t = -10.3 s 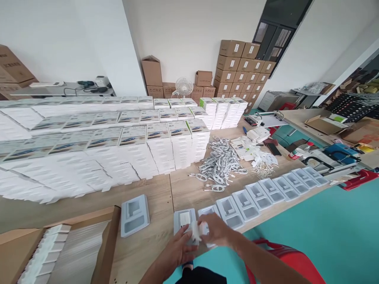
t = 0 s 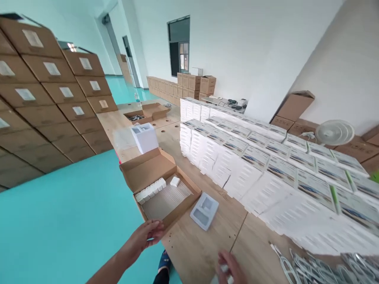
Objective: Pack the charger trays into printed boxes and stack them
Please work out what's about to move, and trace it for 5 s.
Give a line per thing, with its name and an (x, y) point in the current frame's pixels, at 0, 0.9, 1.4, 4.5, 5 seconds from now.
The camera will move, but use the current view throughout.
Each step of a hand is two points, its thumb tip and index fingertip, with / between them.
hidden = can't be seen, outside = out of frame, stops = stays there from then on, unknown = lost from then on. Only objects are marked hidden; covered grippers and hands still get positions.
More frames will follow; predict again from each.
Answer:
white charger plug: (175, 181) (167, 182) hidden hidden outside
left hand: (162, 216)/(162, 221) (140, 200)/(135, 207) (141, 202)/(136, 208) unknown
right hand: (221, 260)/(218, 247) (172, 188)/(173, 182) (159, 187)/(170, 178) unknown

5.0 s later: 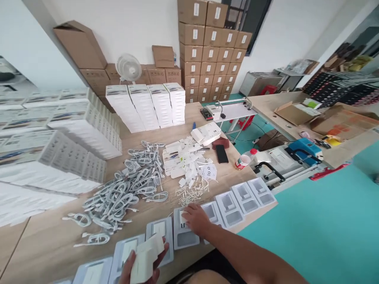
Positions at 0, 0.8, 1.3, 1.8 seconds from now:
white charger plug: (155, 244) (209, 211) (210, 212) (210, 208)
white charger plug: (144, 259) (189, 221) (192, 221) (223, 199)
white charger plug: (139, 272) hidden hidden (202, 217)
left hand: (148, 245)/(154, 236) (189, 214)/(190, 215) (192, 213)/(192, 213) (204, 211)/(202, 211)
right hand: (187, 226)/(183, 220) (214, 221)/(209, 213) (208, 222)/(205, 212) (232, 208)/(226, 199)

